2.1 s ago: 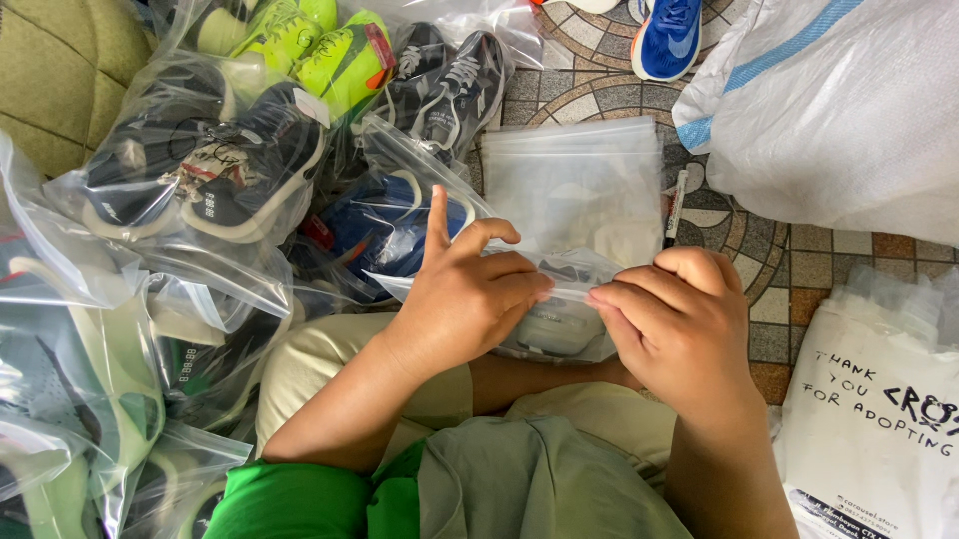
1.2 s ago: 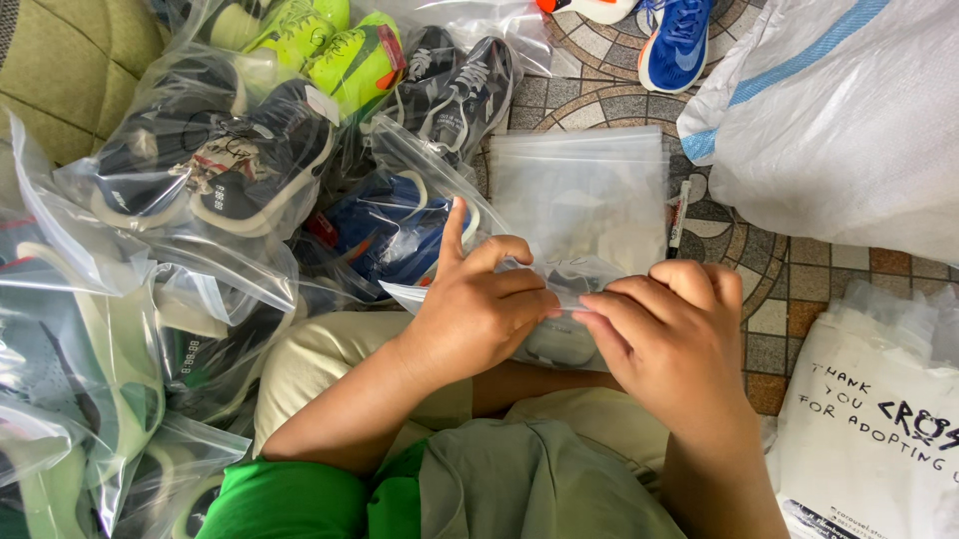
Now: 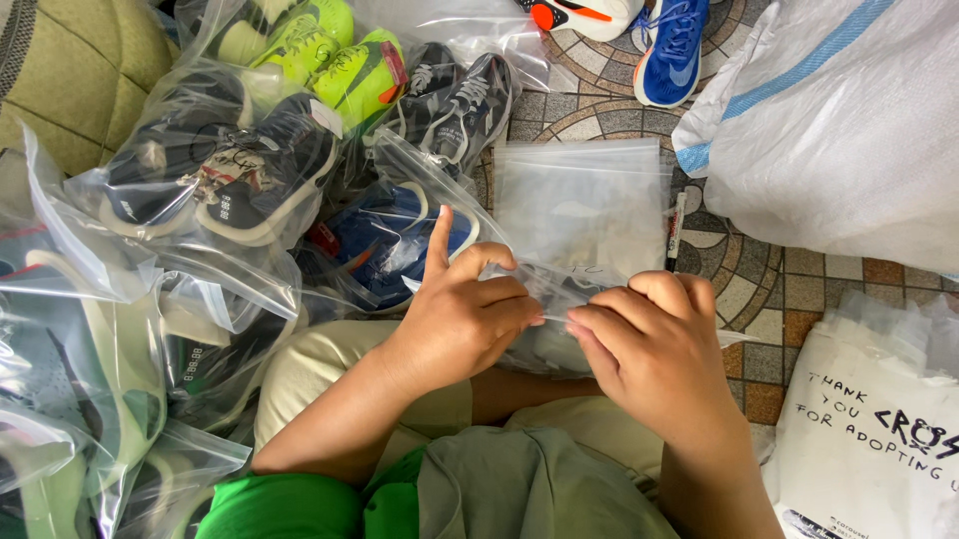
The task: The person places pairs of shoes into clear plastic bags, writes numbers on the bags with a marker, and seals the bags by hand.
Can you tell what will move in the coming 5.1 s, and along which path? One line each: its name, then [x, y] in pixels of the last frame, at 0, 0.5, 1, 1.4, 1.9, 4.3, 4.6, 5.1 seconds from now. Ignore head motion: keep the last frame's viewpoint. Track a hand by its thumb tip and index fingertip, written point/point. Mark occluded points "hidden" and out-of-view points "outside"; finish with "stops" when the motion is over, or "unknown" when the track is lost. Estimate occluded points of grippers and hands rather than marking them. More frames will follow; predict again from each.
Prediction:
clear bag with grey sneakers: [551, 322] [547, 321] [543, 316] [541, 312] [541, 310] [461, 167] [404, 193] [440, 198]
left hand: [534, 307]/[534, 323] [527, 313]/[514, 323] [533, 321]/[517, 317] [527, 309]/[516, 317] [504, 300]/[505, 314] [420, 177]/[476, 192] [457, 206]/[376, 212] [391, 259]/[402, 284]
right hand: [570, 329]/[577, 328] [574, 326]/[579, 336] [561, 328]/[569, 334] [563, 333]/[568, 330] [566, 328]/[573, 336] [583, 397]/[563, 391] [619, 324]/[599, 316] [708, 225]/[631, 216]

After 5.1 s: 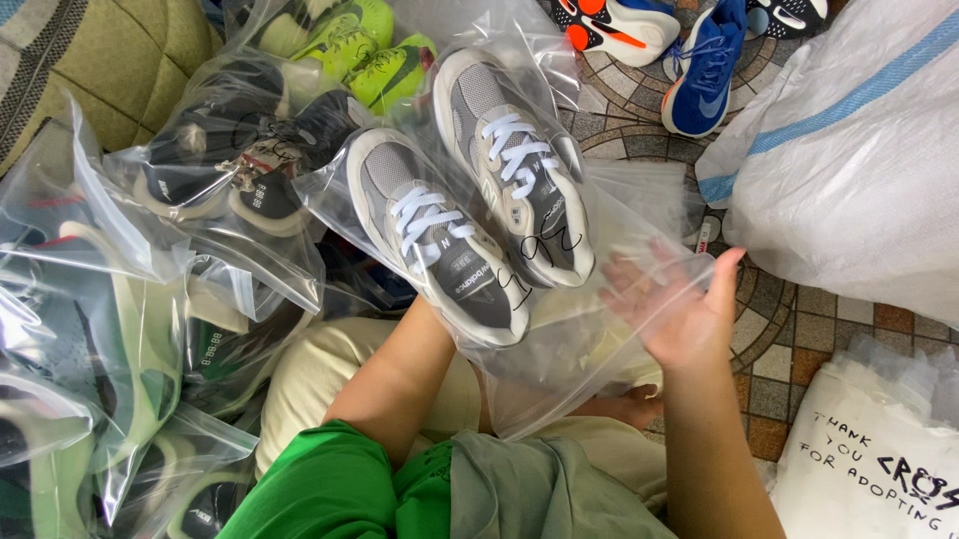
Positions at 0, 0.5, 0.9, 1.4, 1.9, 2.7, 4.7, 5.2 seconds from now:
clear bag with grey sneakers: [477, 210] [490, 236] [532, 244] [472, 293] [18, 251] [7, 293] hidden hidden
blue running shoe: [704, 75] [704, 75] [704, 75] [704, 75] [704, 75] [704, 75] [713, 101] [685, 132]
blue running shoe with red tag: [617, 27] [617, 27] [617, 27] [617, 27] [617, 27] [617, 27] [617, 27] [632, 42]
left hand: [421, 265]/[430, 290] [433, 254]/[410, 271] [357, 211]/[456, 187] [289, 365]/[339, 295] outside outside unknown
right hand: [740, 261]/[662, 245] [643, 279]/[545, 251] [676, 260]/[562, 240] [604, 221]/[526, 183] outside outside [698, 144]/[693, 159] [657, 177]/[655, 185]

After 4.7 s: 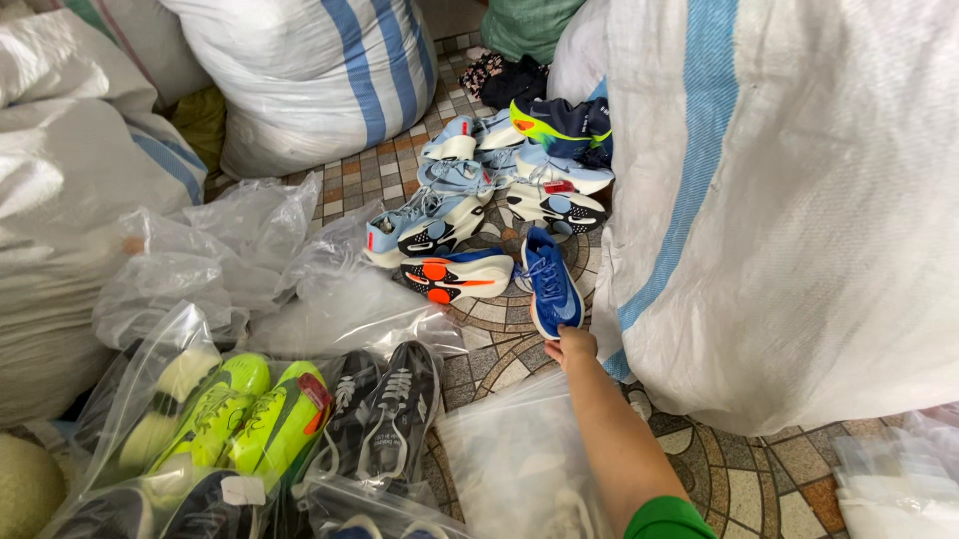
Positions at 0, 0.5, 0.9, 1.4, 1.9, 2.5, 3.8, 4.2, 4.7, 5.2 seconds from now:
blue running shoe: [551, 287] [544, 320] [538, 369] [556, 433] [568, 444] [546, 516] outside outside outside outside
blue running shoe with red tag: [457, 275] [464, 281] [464, 299] [466, 306] [460, 299] [473, 397] outside outside [518, 519] outside
right hand: [559, 325]/[564, 334] [542, 369]/[547, 373] [561, 422]/[551, 424] [599, 499]/[590, 499] [616, 508]/[612, 499] outside outside outside/[579, 510] [582, 503]/[596, 496] [612, 517]/[610, 492]

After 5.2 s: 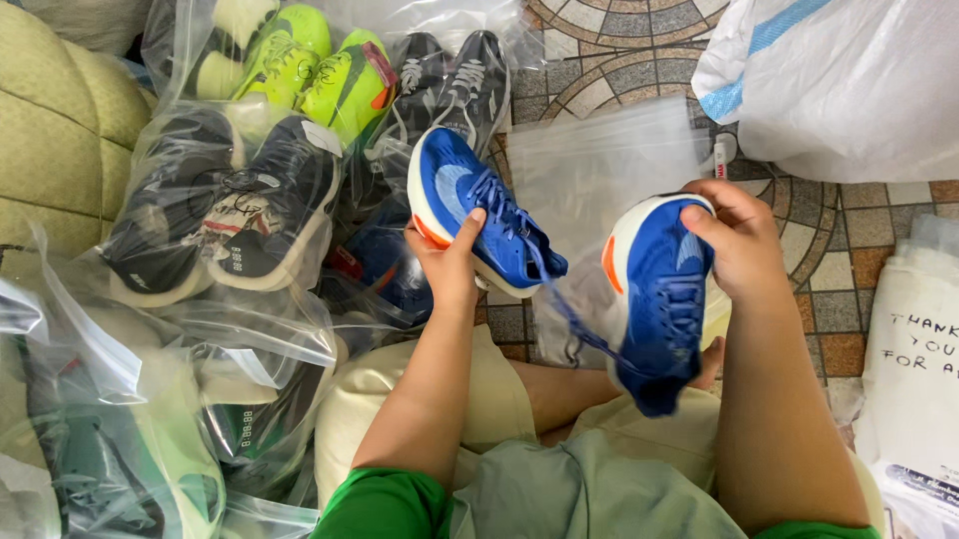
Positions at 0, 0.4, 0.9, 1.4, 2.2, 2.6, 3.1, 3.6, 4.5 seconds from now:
blue running shoe: [482, 214] [517, 245] [561, 271] [564, 258] [564, 242] [558, 242] [557, 249] [574, 192] [841, 242]
blue running shoe with red tag: [659, 299] [682, 277] [647, 284] [635, 268] [627, 281] [627, 279] [630, 280] [654, 214] [902, 301]
left hand: [474, 220]/[432, 220] [489, 221]/[488, 209] [510, 237]/[537, 237] [529, 230]/[526, 240] [608, 328]/[560, 252] [600, 332]/[582, 287] [603, 324]/[587, 328] [638, 270]/[614, 274] [914, 342]/[890, 297]
right hand: [689, 216]/[689, 199] [735, 183]/[737, 172] [663, 190]/[675, 187] [641, 197]/[669, 194] [671, 257]/[677, 234] [682, 234]/[675, 222] [682, 237]/[672, 217] [734, 213]/[734, 189] [624, 316]/[617, 301]

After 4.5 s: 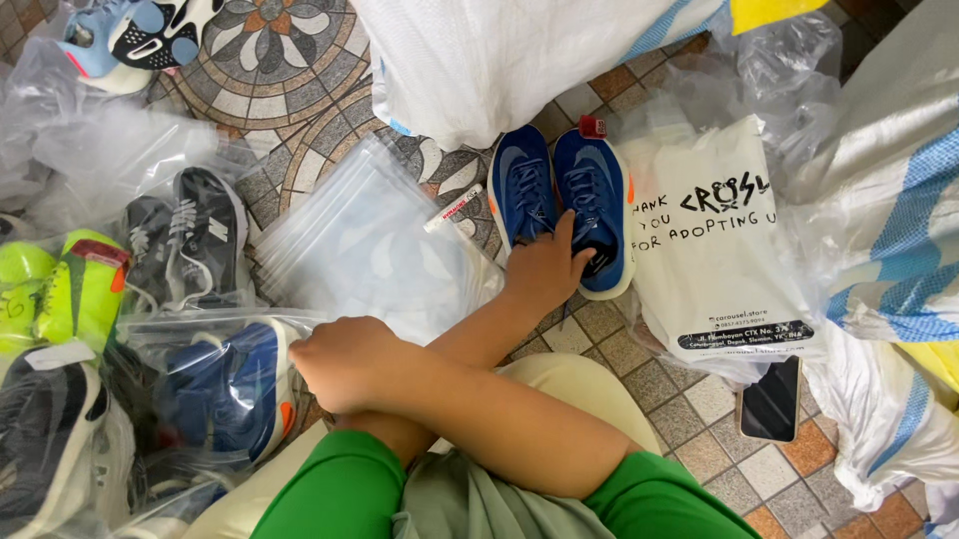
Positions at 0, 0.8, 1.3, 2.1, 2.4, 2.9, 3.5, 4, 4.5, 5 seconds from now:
blue running shoe: [523, 192] [515, 219] stops
white marker pen: [454, 208] [478, 208] [389, 206] [353, 280] [440, 183] [368, 279] [371, 292] [378, 283] [381, 278] [378, 260]
clear zip bag marked 38: [375, 252] [359, 278] [341, 284] [351, 279] stops
left hand: [596, 248]/[569, 219] [411, 350]/[359, 314] [380, 314]/[334, 288] [334, 362]/[345, 400] [353, 355]/[364, 374] [400, 367]/[374, 338] [405, 367]/[375, 340] [405, 367]/[376, 339] [405, 366]/[376, 338] [385, 337]/[363, 325]
right hand: [320, 385]/[317, 373] [447, 241]/[458, 233] [371, 234]/[383, 230] [339, 264]/[356, 276] [411, 184]/[416, 204] [347, 293]/[348, 281] [351, 304]/[354, 295] [358, 296]/[361, 288] [362, 289]/[361, 279] [363, 273]/[361, 268]

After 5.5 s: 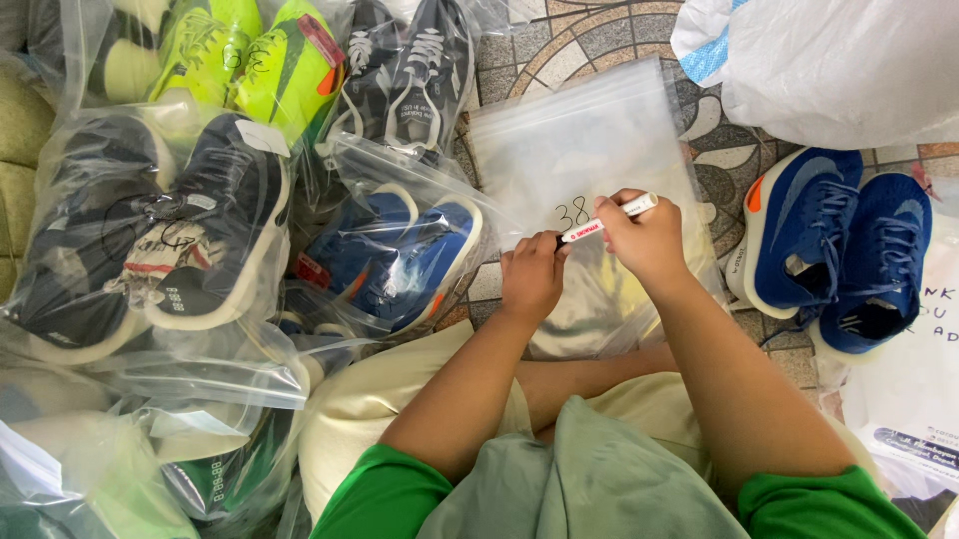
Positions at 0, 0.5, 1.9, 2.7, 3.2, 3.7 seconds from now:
white marker pen: [605, 219] [602, 230] [699, 175] [738, 218] stops
clear zip bag marked 38: [584, 202] [584, 202] [584, 202] [469, 391] [482, 477] [529, 487]
left hand: [572, 251]/[562, 244] [587, 272]/[571, 273] [568, 309]/[541, 250] [374, 332]/[405, 321] [492, 443]/[480, 421] [534, 465]/[515, 446]
right hand: [601, 214]/[599, 229] [587, 226]/[587, 248] [674, 205]/[697, 198] [552, 529]/[547, 511] outside/[517, 493] outside

